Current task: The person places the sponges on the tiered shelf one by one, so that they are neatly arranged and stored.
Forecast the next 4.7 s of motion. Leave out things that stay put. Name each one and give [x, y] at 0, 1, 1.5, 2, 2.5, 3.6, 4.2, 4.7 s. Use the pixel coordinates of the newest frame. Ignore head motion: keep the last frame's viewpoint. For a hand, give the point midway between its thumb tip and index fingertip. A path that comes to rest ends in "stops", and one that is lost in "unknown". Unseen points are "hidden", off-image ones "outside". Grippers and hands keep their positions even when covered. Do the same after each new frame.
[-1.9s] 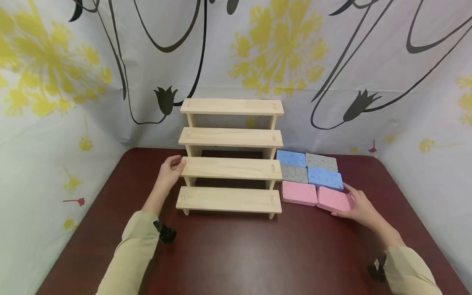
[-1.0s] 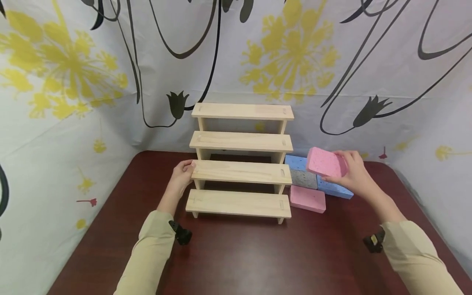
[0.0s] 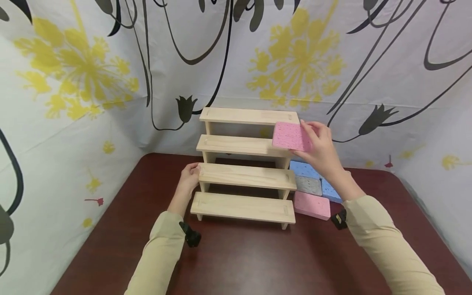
pink sponge: [291, 137] [247, 112] [227, 107] [226, 113] stops
right hand: [301, 138] [252, 114] [231, 109] [232, 113] [238, 112] [328, 187] [320, 211] [331, 207]

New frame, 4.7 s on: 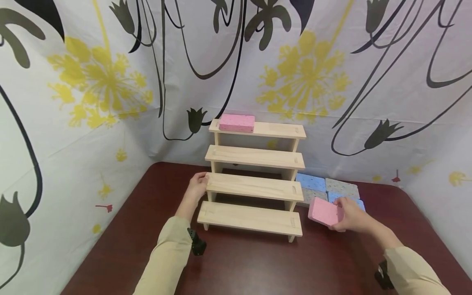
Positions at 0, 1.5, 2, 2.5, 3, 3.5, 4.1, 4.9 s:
pink sponge: [326, 213] [321, 143] [299, 122] [284, 116] [276, 120] stops
right hand: [336, 217] [332, 146] [308, 124] [291, 118] [283, 124] [282, 126] [316, 145] [342, 204]

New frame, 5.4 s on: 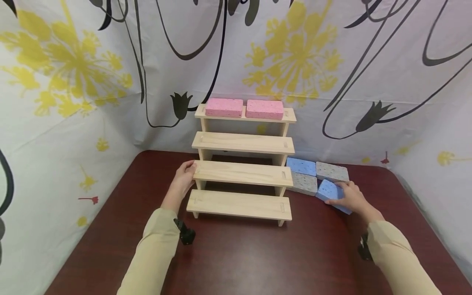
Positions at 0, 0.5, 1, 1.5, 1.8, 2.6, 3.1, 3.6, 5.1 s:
blue sponge: [335, 196] [337, 193] [331, 169] [310, 142] [291, 135] [248, 124] [226, 129] [220, 138] [222, 138]
right hand: [335, 193] [339, 190] [334, 168] [315, 143] [296, 138] [253, 125] [228, 130] [220, 137] [302, 149]

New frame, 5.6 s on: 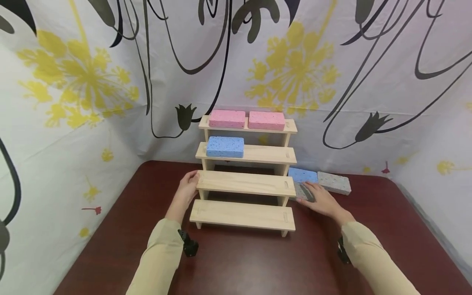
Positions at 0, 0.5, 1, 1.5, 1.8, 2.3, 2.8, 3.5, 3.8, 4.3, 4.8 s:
gray speckled sponge: [304, 193] [302, 194] [312, 198] [321, 172] [321, 155] [297, 144] [276, 141] [264, 149] stops
right hand: [305, 191] [306, 194] [316, 196] [329, 175] [329, 159] [306, 145] [282, 143] [268, 150] [270, 152] [300, 158] [333, 174]

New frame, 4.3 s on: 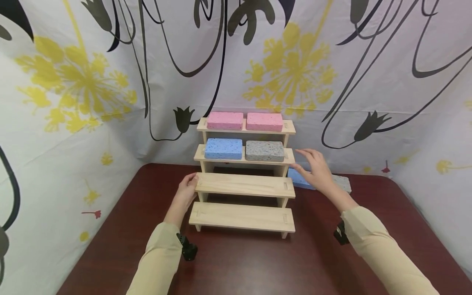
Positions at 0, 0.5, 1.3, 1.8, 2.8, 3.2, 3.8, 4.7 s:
gray speckled sponge: [338, 183] [332, 182] [332, 186] [333, 193] [331, 173] [318, 161] [278, 163] [237, 172]
right hand: [299, 158] [332, 174] [333, 185] [337, 194] [340, 175] [327, 164] [285, 164] [242, 173]

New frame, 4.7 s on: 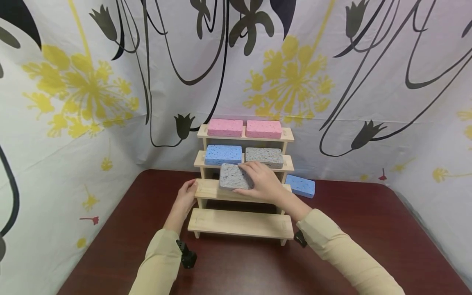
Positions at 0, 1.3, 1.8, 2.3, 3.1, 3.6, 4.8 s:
gray speckled sponge: [237, 177] [221, 185] stops
blue sponge: [300, 186] [300, 186] [300, 186] [300, 186] [297, 185] [299, 188] [312, 182]
right hand: [241, 178] [225, 185] [249, 183] [293, 175] [302, 185] [303, 189] [319, 183]

